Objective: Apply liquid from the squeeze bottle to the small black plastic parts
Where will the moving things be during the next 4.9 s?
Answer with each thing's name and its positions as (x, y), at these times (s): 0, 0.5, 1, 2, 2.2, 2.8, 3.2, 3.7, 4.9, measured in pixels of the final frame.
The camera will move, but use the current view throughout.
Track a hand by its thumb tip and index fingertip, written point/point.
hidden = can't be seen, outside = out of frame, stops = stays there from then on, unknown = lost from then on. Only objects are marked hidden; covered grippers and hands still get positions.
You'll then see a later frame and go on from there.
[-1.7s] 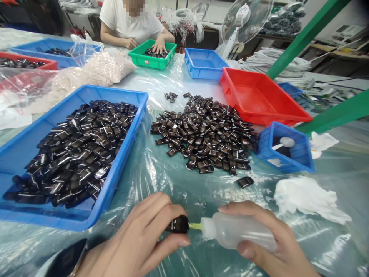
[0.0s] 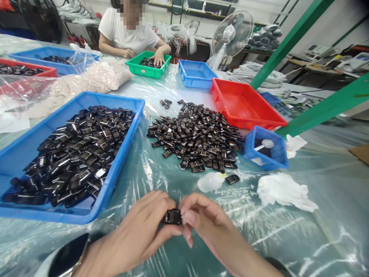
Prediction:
translucent squeeze bottle with yellow nozzle: (210, 182) (210, 182) (210, 182) (206, 188) (206, 189) (206, 188) (207, 193) (221, 203) (224, 207)
small black plastic part: (167, 154) (167, 154) (167, 154) (171, 165) (172, 168) (168, 187) (162, 198) (167, 186) (176, 200)
left hand: (181, 229)/(177, 219) (183, 231)/(174, 223) (140, 173)/(157, 154) (176, 163)/(176, 156) (170, 172)/(168, 174) (172, 184)/(170, 194) (178, 195)/(165, 203) (168, 186)/(171, 180) (184, 209)/(184, 196)
right hand: (185, 212)/(183, 218) (177, 211)/(173, 211) (216, 185)/(228, 166) (201, 195)/(203, 183) (201, 195)/(203, 183) (201, 194)/(203, 182) (205, 195)/(198, 182) (220, 203)/(212, 190) (219, 213)/(211, 197)

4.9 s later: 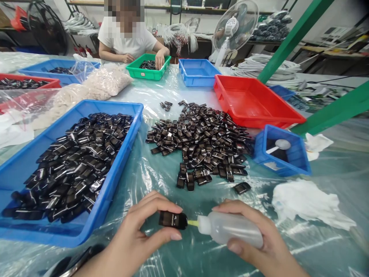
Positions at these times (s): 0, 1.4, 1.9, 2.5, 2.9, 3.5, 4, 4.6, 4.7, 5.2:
translucent squeeze bottle with yellow nozzle: (231, 229) (232, 230) (234, 230) (237, 231) (237, 230) (239, 208) (222, 195) stops
small black plastic part: (173, 220) (174, 222) (176, 221) (177, 222) (178, 222) (162, 196) (161, 190) (167, 199) (171, 209) (177, 222)
left hand: (183, 231)/(183, 214) (181, 229)/(185, 214) (174, 225)/(188, 215) (175, 226)/(188, 212) (175, 227)/(188, 213) (161, 198)/(169, 188) (159, 190)/(167, 190) (163, 203)/(174, 196) (167, 214)/(179, 203) (171, 228)/(187, 215)
right hand: (225, 236)/(216, 213) (222, 236)/(217, 215) (228, 241)/(218, 214) (225, 242)/(220, 212) (230, 241)/(221, 212) (231, 210)/(225, 185) (227, 211)/(234, 197) (188, 210)/(181, 217) (192, 209)/(188, 215) (186, 216)/(183, 217)

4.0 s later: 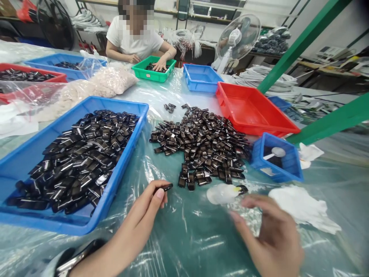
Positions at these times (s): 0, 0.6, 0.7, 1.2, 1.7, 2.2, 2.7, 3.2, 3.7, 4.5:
translucent squeeze bottle with yellow nozzle: (222, 194) (222, 194) (222, 194) (222, 194) (222, 194) (218, 199) (213, 202) (220, 208) (225, 215) (229, 224)
small black plastic part: (165, 188) (170, 197) (174, 206) (180, 218) hidden hidden hidden hidden hidden hidden
small black plastic part: (182, 182) (182, 182) (182, 182) (182, 182) (182, 182) (183, 182) (169, 199) (174, 197) (172, 193) (179, 211)
left hand: (163, 187)/(171, 188) (168, 199)/(177, 194) (172, 210)/(183, 200) (176, 222)/(191, 211) (134, 181)/(143, 155) (179, 183)/(184, 182) (177, 196)/(174, 210) (173, 196)/(186, 195) (170, 192)/(181, 188) (176, 214)/(191, 204)
right hand: (226, 210)/(234, 197) (191, 207)/(184, 213) (195, 206)/(191, 211) (190, 211)/(186, 213) (250, 217)/(280, 206) (213, 201)/(213, 189) (206, 205)/(207, 193) (214, 211)/(214, 191) (216, 220)/(215, 204) (218, 230)/(217, 209)

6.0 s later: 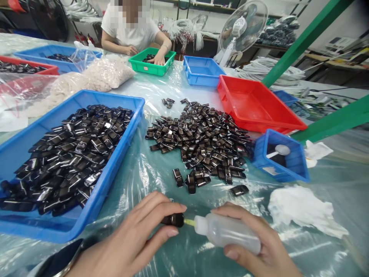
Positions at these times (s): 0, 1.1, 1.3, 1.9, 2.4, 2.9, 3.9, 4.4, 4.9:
translucent squeeze bottle with yellow nozzle: (228, 233) (232, 231) (234, 231) (232, 230) (230, 228) (220, 197) stops
small black plastic part: (174, 220) (177, 213) (176, 215) (176, 215) (176, 215) (161, 184) (173, 218) (176, 234) hidden
left hand: (170, 228)/(186, 214) (170, 217)/(187, 199) (170, 218)/(186, 201) (174, 220)/(188, 205) (172, 221)/(186, 205) (158, 187)/(165, 182) (168, 220)/(183, 208) (172, 235)/(193, 225) (116, 179)/(124, 143)
right hand: (222, 241)/(214, 214) (219, 241)/(216, 211) (224, 246)/(218, 211) (224, 241)/(217, 211) (221, 236)/(216, 211) (217, 201)/(218, 185) (186, 223)/(189, 227) (184, 236)/(186, 228) (305, 191)/(289, 184)

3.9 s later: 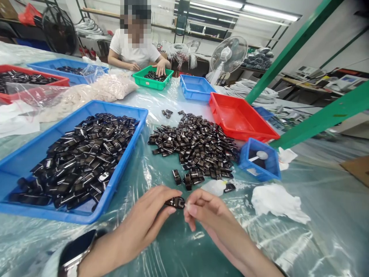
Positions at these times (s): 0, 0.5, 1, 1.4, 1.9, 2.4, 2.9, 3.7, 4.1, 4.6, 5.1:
translucent squeeze bottle with yellow nozzle: (214, 188) (214, 188) (214, 188) (213, 192) (220, 201) (212, 215) (213, 216) (215, 214) (215, 214) stops
small black plastic part: (176, 203) (179, 213) hidden hidden hidden hidden hidden hidden hidden hidden hidden
small black plastic part: (177, 177) (177, 177) (177, 177) (172, 186) (163, 201) (167, 194) (169, 200) (171, 209) stops
left hand: (171, 207)/(183, 196) (176, 215)/(192, 205) (134, 170)/(140, 143) (181, 180)/(185, 180) (179, 196)/(170, 205) (170, 195)/(177, 190) (174, 202)/(180, 197) (177, 213)/(185, 206) (176, 215)/(183, 208) (175, 216)/(182, 208) (175, 212)/(182, 198)
right hand: (186, 203)/(189, 209) (186, 210)/(186, 210) (269, 180)/(260, 176) (211, 197)/(210, 185) (215, 202)/(207, 189) (204, 222)/(202, 203) (205, 223)/(203, 203) (211, 229)/(202, 206) (212, 230)/(204, 207) (210, 227)/(202, 205) (208, 227)/(202, 204)

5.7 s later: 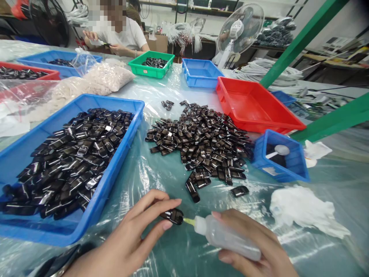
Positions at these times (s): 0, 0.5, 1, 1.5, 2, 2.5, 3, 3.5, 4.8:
translucent squeeze bottle with yellow nozzle: (228, 236) (231, 237) (232, 236) (227, 200) (223, 202) (223, 202) (223, 202) (223, 202) (212, 210)
small black plastic part: (172, 216) (174, 220) (173, 217) (159, 191) (160, 194) (163, 203) (166, 213) (170, 223) hidden
left hand: (167, 220)/(184, 206) (168, 225)/(185, 212) (165, 219)/(183, 208) (159, 194)/(167, 183) (159, 197)/(168, 187) (162, 206)/(173, 195) (163, 213)/(176, 203) (162, 223)/(182, 211) (171, 210)/(157, 226)
right hand: (220, 249)/(213, 217) (221, 245)/(212, 217) (221, 240)/(217, 213) (223, 202)/(223, 187) (177, 213)/(166, 208) (180, 199)/(177, 204) (180, 212)/(181, 217) (177, 216)/(175, 210) (211, 216)/(208, 195)

